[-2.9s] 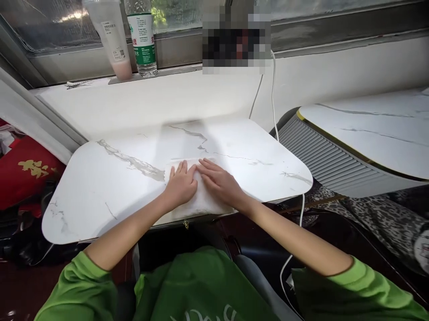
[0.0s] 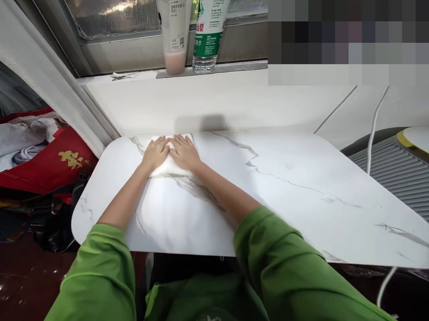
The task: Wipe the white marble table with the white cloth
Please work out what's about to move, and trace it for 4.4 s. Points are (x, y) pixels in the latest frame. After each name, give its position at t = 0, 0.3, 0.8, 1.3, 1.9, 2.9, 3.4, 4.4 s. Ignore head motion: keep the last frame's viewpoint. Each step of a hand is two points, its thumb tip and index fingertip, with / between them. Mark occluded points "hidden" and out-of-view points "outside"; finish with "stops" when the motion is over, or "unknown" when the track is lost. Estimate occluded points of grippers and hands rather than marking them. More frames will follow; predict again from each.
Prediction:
white cloth: (171, 156) (162, 196) (135, 179) (127, 154) (114, 216) (149, 157) (195, 222) (245, 172)
left hand: (167, 146)/(171, 140) (158, 184)/(160, 172) (131, 166)/(135, 157) (125, 146)/(129, 140) (112, 204)/(116, 188) (149, 145)/(150, 140) (202, 214)/(195, 189) (254, 159)/(244, 149)
right hand: (172, 149)/(170, 140) (161, 189)/(160, 173) (131, 173)/(133, 158) (124, 150)/(126, 140) (111, 208)/(111, 186) (148, 151)/(148, 139) (194, 210)/(190, 186) (250, 159)/(241, 147)

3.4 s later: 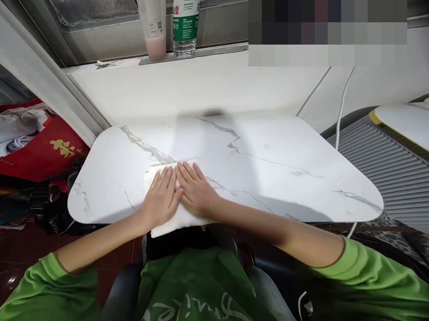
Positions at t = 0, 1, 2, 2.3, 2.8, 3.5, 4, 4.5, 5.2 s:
white cloth: (178, 197) (226, 153) (302, 146) (280, 121) (274, 137) (242, 179) (228, 127) (221, 138) (196, 180)
left hand: (182, 188)/(178, 169) (232, 139)/(226, 132) (314, 128)/(302, 122) (292, 102)/(287, 102) (289, 123)/(282, 119) (252, 164)/(251, 152) (229, 113)/(232, 111) (220, 125)/(222, 120) (194, 165)/(197, 154)
right hand: (177, 187)/(174, 167) (229, 141)/(223, 131) (307, 131)/(295, 123) (287, 106)/(278, 104) (286, 125)/(278, 118) (248, 171)/(246, 152) (231, 120)/(230, 111) (223, 131)/(221, 121) (196, 173)/(195, 154)

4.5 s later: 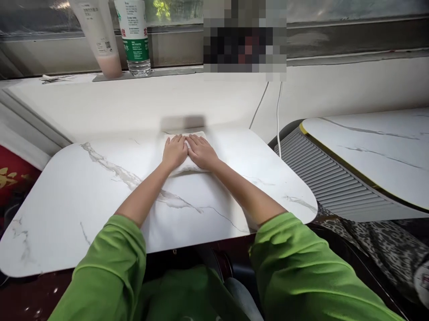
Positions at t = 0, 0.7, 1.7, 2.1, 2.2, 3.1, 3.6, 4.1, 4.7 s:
white cloth: (186, 154) (162, 201) (142, 162) (124, 216) (118, 221) (77, 169) (95, 239) (135, 159) (159, 178)
left hand: (184, 143)/(186, 137) (158, 186)/(163, 172) (137, 150)/(142, 145) (119, 200)/(126, 185) (109, 205)/(116, 189) (71, 160)/(74, 153) (87, 226)/(91, 205) (129, 150)/(131, 143) (152, 166)/(151, 157)
right hand: (187, 147)/(186, 138) (161, 194)/(161, 173) (141, 156)/(140, 145) (120, 209)/(123, 186) (111, 215)/(112, 190) (72, 164)/(72, 153) (90, 234)/(86, 211) (133, 152)/(126, 148) (157, 173)/(149, 161)

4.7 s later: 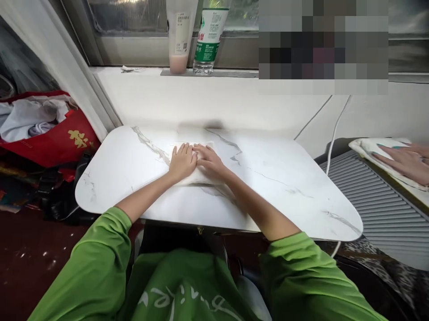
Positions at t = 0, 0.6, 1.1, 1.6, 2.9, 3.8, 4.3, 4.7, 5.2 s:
white cloth: (196, 166) (218, 189) (223, 143) (242, 168) (285, 147) (242, 177) (227, 142) (218, 161) (193, 193)
left hand: (194, 154)/(192, 146) (218, 178)/(217, 164) (224, 135)/(224, 128) (248, 160)/(242, 148) (289, 140)/(285, 132) (254, 169)/(248, 157) (232, 132)/(230, 127) (223, 154)/(218, 143) (195, 185)/(193, 172)
right hand: (196, 160)/(189, 149) (221, 177)/(216, 163) (227, 134)/(221, 128) (249, 155)/(240, 148) (298, 130)/(283, 133) (261, 165)/(251, 157) (235, 130)/(229, 128) (228, 152)/(219, 144) (201, 186)/(192, 172)

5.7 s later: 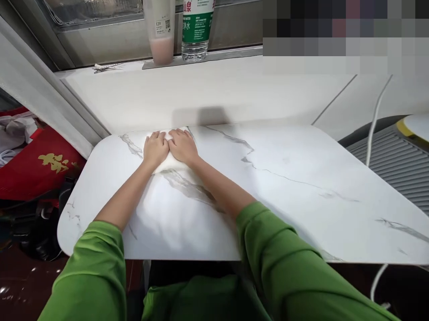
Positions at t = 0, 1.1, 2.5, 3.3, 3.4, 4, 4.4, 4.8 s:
white cloth: (169, 152) (161, 217) (113, 216) (161, 150) (164, 155) (219, 207) (220, 163) (240, 140)
left hand: (164, 140)/(167, 135) (155, 202)/(155, 183) (105, 199)/(111, 183) (156, 140)/(156, 135) (160, 147)/(160, 141) (214, 198)/(223, 176) (220, 146)/(227, 138) (240, 125)/(239, 122)
right hand: (172, 140)/(167, 137) (163, 205)/(158, 182) (103, 213)/(108, 188) (162, 143)/(157, 139) (166, 150)/(161, 144) (224, 197)/(213, 181) (222, 141)/(217, 144) (245, 123)/(235, 124)

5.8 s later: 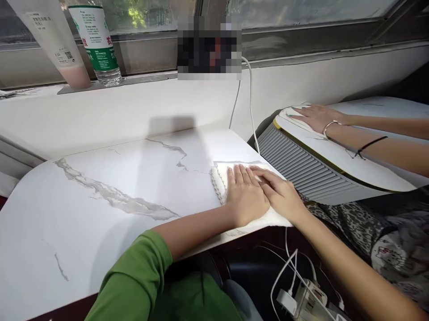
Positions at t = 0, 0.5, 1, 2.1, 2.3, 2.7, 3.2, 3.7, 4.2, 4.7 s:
white cloth: (249, 195) (234, 155) (227, 142) (180, 198) (168, 167) (164, 155) (142, 234) (109, 173) (110, 170) (69, 271)
left hand: (259, 187)/(249, 169) (237, 147)/(229, 136) (229, 133)/(223, 124) (181, 184)/(181, 170) (167, 156)/(168, 147) (161, 149)/(162, 140) (142, 223)/(146, 202) (105, 162)/(108, 156) (104, 162)/(105, 155) (69, 253)/(74, 227)
right hand: (258, 181)/(245, 173) (239, 144)/(228, 140) (233, 131)/(223, 128) (182, 186)/(180, 170) (170, 158)/(167, 147) (165, 150)/(161, 141) (145, 226)/(139, 202) (106, 161)/(106, 156) (105, 161)/(107, 155) (55, 267)/(66, 228)

